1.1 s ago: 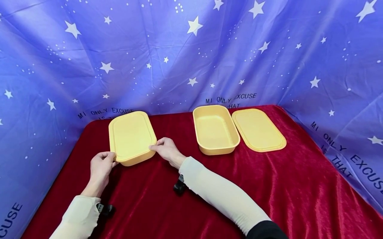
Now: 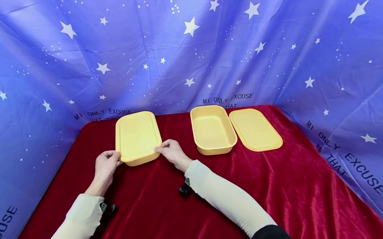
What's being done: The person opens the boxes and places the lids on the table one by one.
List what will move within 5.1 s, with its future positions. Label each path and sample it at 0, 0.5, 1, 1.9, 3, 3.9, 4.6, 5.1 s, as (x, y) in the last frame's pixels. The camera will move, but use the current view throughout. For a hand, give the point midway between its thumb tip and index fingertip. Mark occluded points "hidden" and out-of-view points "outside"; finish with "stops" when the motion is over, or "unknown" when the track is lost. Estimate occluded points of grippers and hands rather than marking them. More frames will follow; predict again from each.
yellow plastic box: (139, 142) (143, 141) (149, 141) (155, 140) stops
yellow plastic lid: (138, 135) (142, 135) (148, 135) (154, 134) stops
left hand: (123, 154) (127, 153) (132, 152) (138, 150) (140, 149) (140, 147) stops
right hand: (162, 149) (166, 150) (170, 151) (176, 152) (179, 152) (180, 147) (179, 143) (179, 143)

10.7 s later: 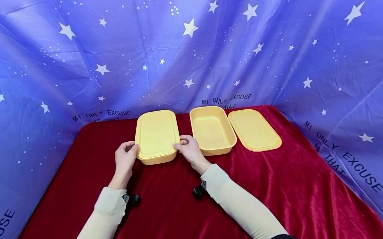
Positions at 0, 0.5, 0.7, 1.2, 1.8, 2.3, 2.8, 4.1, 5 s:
left hand: (140, 144) (140, 144) (141, 144) (145, 145) (152, 146) (159, 149) (164, 152) (166, 156) (166, 156)

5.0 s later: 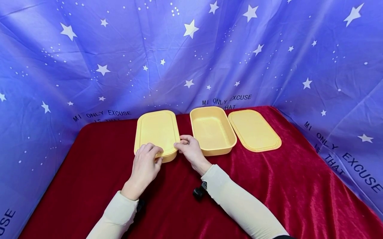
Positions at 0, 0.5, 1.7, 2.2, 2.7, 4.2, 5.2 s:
left hand: (166, 156) (166, 156) (166, 156) (165, 156) (165, 155) (162, 152) (159, 150)

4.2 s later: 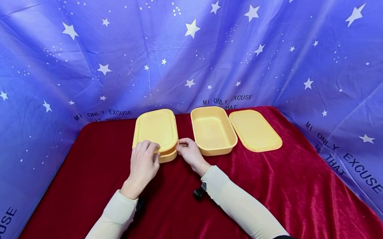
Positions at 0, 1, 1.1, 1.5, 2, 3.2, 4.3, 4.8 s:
yellow plastic lid: (155, 131) (154, 130) (154, 130) (153, 129) (153, 128) (151, 125) (149, 123) (147, 122)
left hand: (163, 152) (160, 150) (159, 150) (159, 149) (158, 147) (155, 147) (152, 144) (149, 143)

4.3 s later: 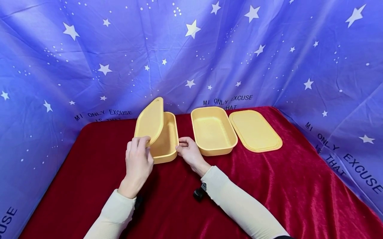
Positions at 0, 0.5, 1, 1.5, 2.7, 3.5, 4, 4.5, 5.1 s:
yellow plastic lid: (149, 123) (147, 122) (145, 120) (143, 119) (138, 117) (133, 118) (128, 119) (125, 119) (121, 120)
left hand: (153, 144) (149, 143) (146, 141) (143, 139) (135, 138) (128, 136) (122, 136) (118, 135) (111, 136)

